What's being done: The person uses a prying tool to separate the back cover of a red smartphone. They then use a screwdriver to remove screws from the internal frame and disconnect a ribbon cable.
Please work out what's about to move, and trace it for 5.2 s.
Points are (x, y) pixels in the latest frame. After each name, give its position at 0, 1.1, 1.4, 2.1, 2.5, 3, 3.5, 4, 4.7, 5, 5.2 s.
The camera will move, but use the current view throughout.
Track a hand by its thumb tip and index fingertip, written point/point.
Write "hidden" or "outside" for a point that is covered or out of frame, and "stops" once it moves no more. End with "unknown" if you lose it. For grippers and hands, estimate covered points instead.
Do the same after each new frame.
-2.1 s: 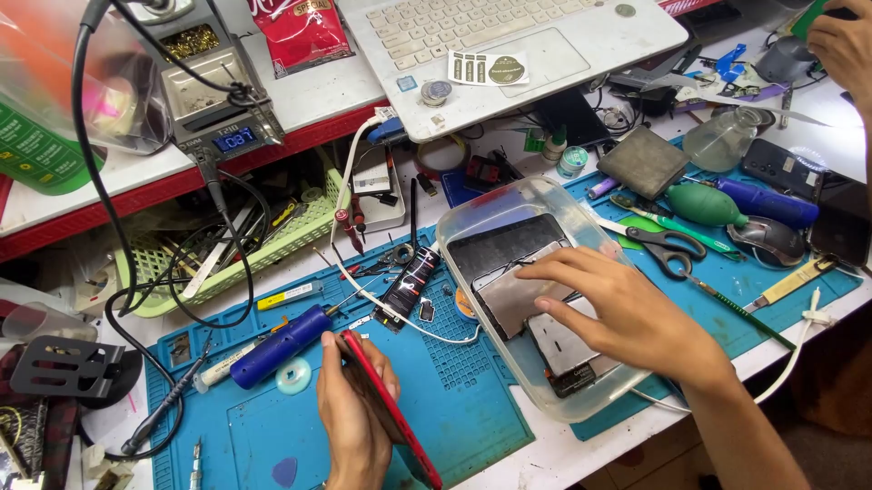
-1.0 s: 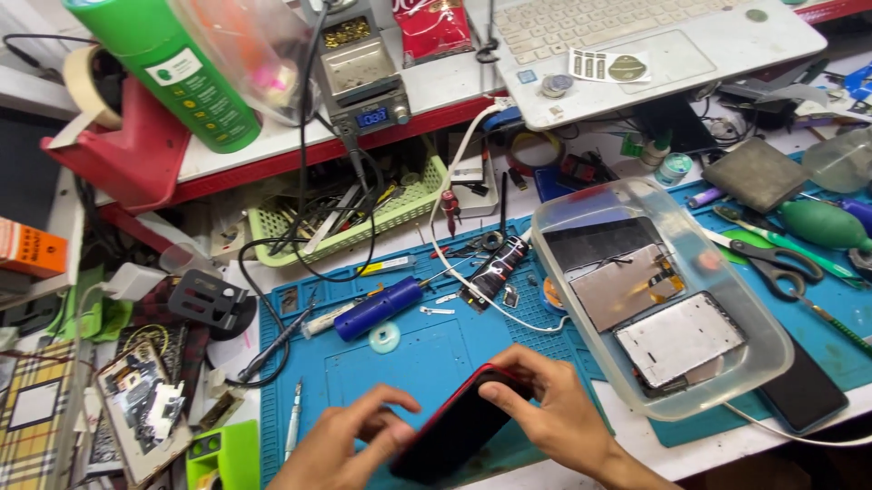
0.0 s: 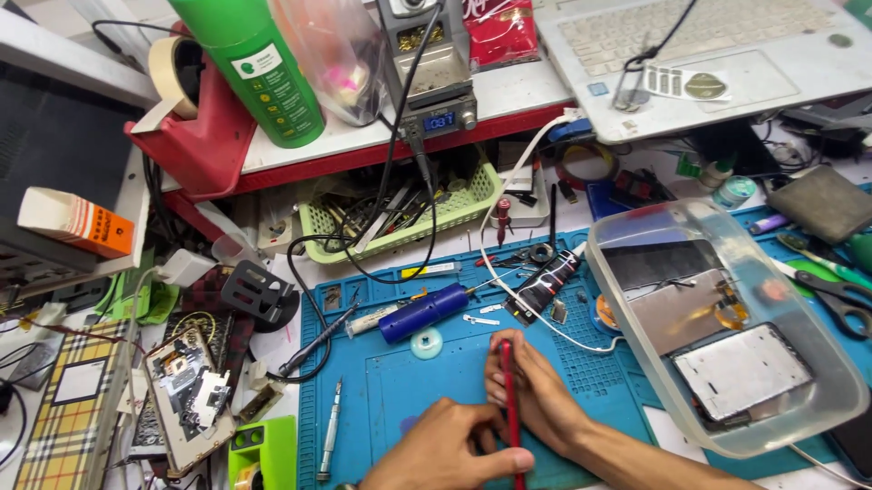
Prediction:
red smartphone: (512, 412) (505, 412) (493, 409) (495, 391) (496, 388) (497, 382) (502, 376) (507, 373) stops
red phone back cover with grey inside: hidden (505, 412) (493, 409) (495, 391) (496, 388) (497, 382) (502, 376) (507, 373) stops
blue prying pick: (409, 426) (409, 426) (409, 426) (452, 388) (458, 380) (457, 378) (462, 382) (465, 380) (462, 392) (465, 405) (465, 416)
left hand: (536, 460)/(501, 465) (420, 444)/(421, 402) (407, 443)/(410, 418) (455, 391)/(452, 398) (462, 382)/(457, 396) (462, 381)/(457, 397) (468, 384)/(462, 404) (475, 387)/(468, 397) (473, 389)/(462, 424) (466, 387)/(453, 417) (471, 401)/(446, 427)
right hand: (514, 333)/(492, 352) (484, 369)/(473, 362) (476, 397)/(473, 351) (488, 375)/(482, 342) (488, 371)/(481, 339) (490, 364)/(485, 336) (498, 352)/(494, 329) (505, 345)/(502, 324) stops

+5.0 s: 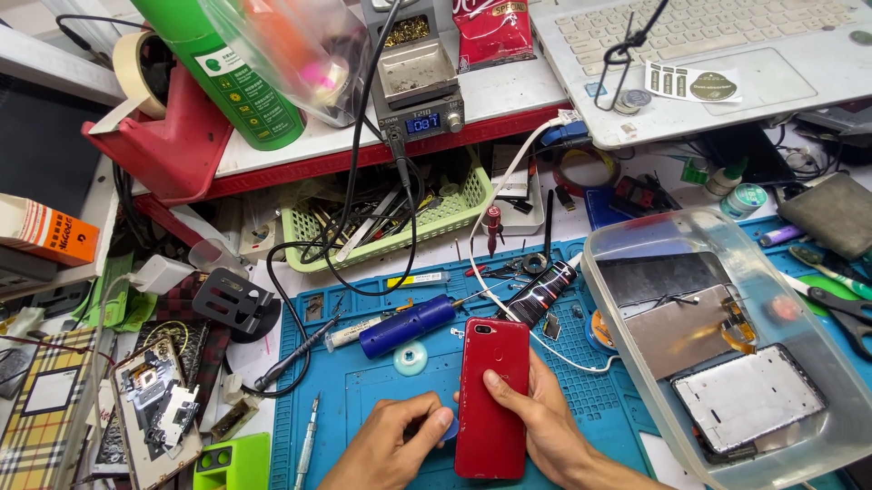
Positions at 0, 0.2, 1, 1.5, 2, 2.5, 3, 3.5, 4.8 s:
red smartphone: (492, 399) (495, 396) (500, 385) (500, 385) (504, 381) (512, 376) (491, 359) (448, 390) (476, 462)
red phone back cover with grey inside: (492, 399) (495, 396) (500, 385) (500, 385) (504, 381) (512, 376) (491, 359) (448, 390) (470, 467)
blue prying pick: (450, 427) (450, 439) (449, 438) (447, 442) (451, 428) (453, 418) (414, 377) (362, 364) (432, 429)
left hand: (450, 410)/(435, 442) (455, 424)/(427, 452) (450, 410)/(449, 462) (438, 396)/(438, 464) (476, 437)/(445, 446) (475, 430)/(456, 433) (424, 387)/(431, 384) (362, 378)/(375, 373) (435, 433)/(439, 423)
right hand: (486, 371)/(484, 341) (491, 366)/(488, 340) (504, 352)/(503, 331) (501, 356)/(501, 332) (507, 354)/(513, 323) (517, 354)/(526, 322) (574, 360)/(509, 325) (552, 356)/(437, 384) (467, 436)/(441, 466)

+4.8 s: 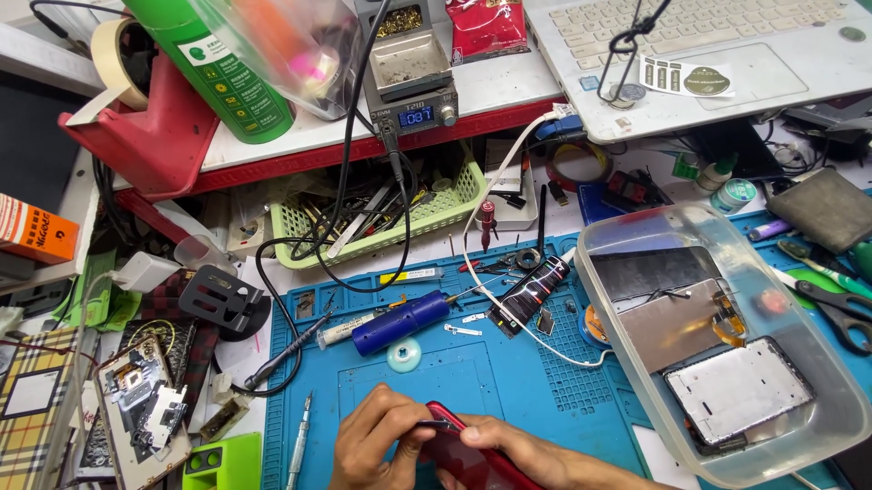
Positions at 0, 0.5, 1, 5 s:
red smartphone: (471, 455) (465, 450) (465, 451) (456, 430)
right hand: (462, 429)/(436, 460) (463, 428)/(445, 477) (467, 458)/(445, 463) (464, 396)/(414, 425)

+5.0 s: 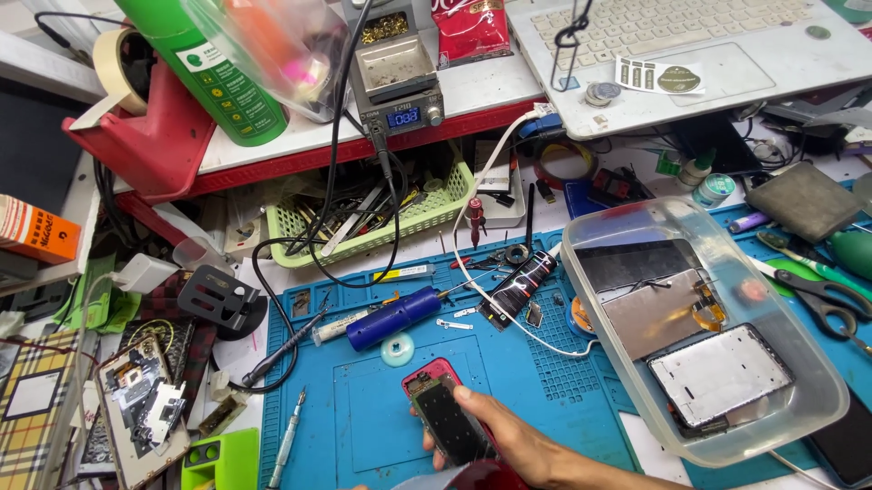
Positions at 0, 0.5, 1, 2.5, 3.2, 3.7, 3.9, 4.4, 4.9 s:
red smartphone: (451, 418) (484, 403) (492, 403) (519, 354) (486, 377) (512, 439) (506, 443) (499, 444) (483, 435)
red phone back cover with grey inside: hidden hidden (339, 426) (419, 431) (419, 447) (424, 446) (411, 439) (364, 487) (375, 485)
blue prying pick: hidden hidden (224, 466) (417, 368) (426, 364) hidden hidden hidden hidden
right hand: (458, 384)/(411, 415) (487, 336)/(424, 378) (493, 336)/(423, 385) (543, 298)/(470, 306) (492, 410)/(478, 351) (538, 471)/(521, 434) (531, 428)/(523, 407) (480, 380)/(481, 365) (457, 377)/(458, 355)

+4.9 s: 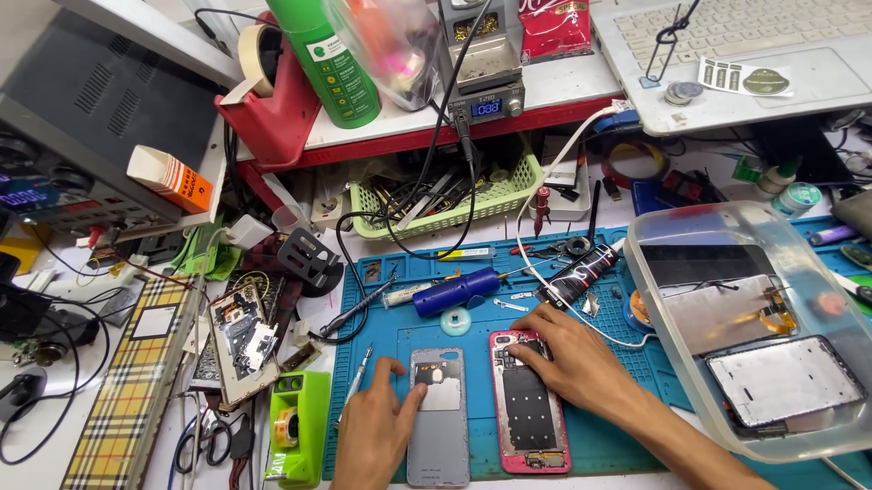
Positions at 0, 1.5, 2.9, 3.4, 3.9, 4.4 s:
red phone back cover with grey inside: (437, 416) (459, 398) stops
thin silver screwdriver: (357, 380) (448, 424) (455, 368) (464, 347) hidden hidden
left hand: (422, 389)/(405, 376) (477, 484)/(447, 412) (461, 378)/(444, 379) (468, 358)/(447, 366) (490, 347)/(491, 316) (500, 357)/(488, 363)
right hand: (510, 347)/(512, 330) (506, 424)/(499, 330) (508, 380)/(512, 337) (509, 379)/(513, 336) (513, 368)/(509, 316) (537, 354)/(529, 352)

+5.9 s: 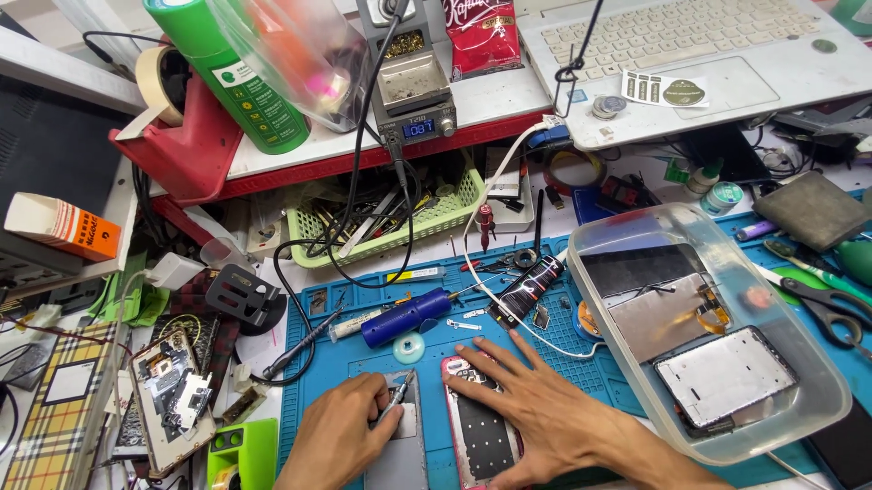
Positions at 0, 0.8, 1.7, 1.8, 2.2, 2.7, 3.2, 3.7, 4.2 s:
thin silver screwdriver: (395, 400) hidden (454, 364) (455, 365) hidden hidden hidden (455, 327) (454, 325)
left hand: (399, 411)/(381, 415) (430, 354)/(414, 374) (429, 360)/(436, 370) (428, 356)/(435, 370) (439, 355)/(429, 370) (427, 358)/(434, 370) (429, 357)/(458, 347) (422, 358)/(445, 355) (426, 357)/(455, 350)
right hand: outside/(441, 374) outside/(451, 371) outside/(445, 367) stops

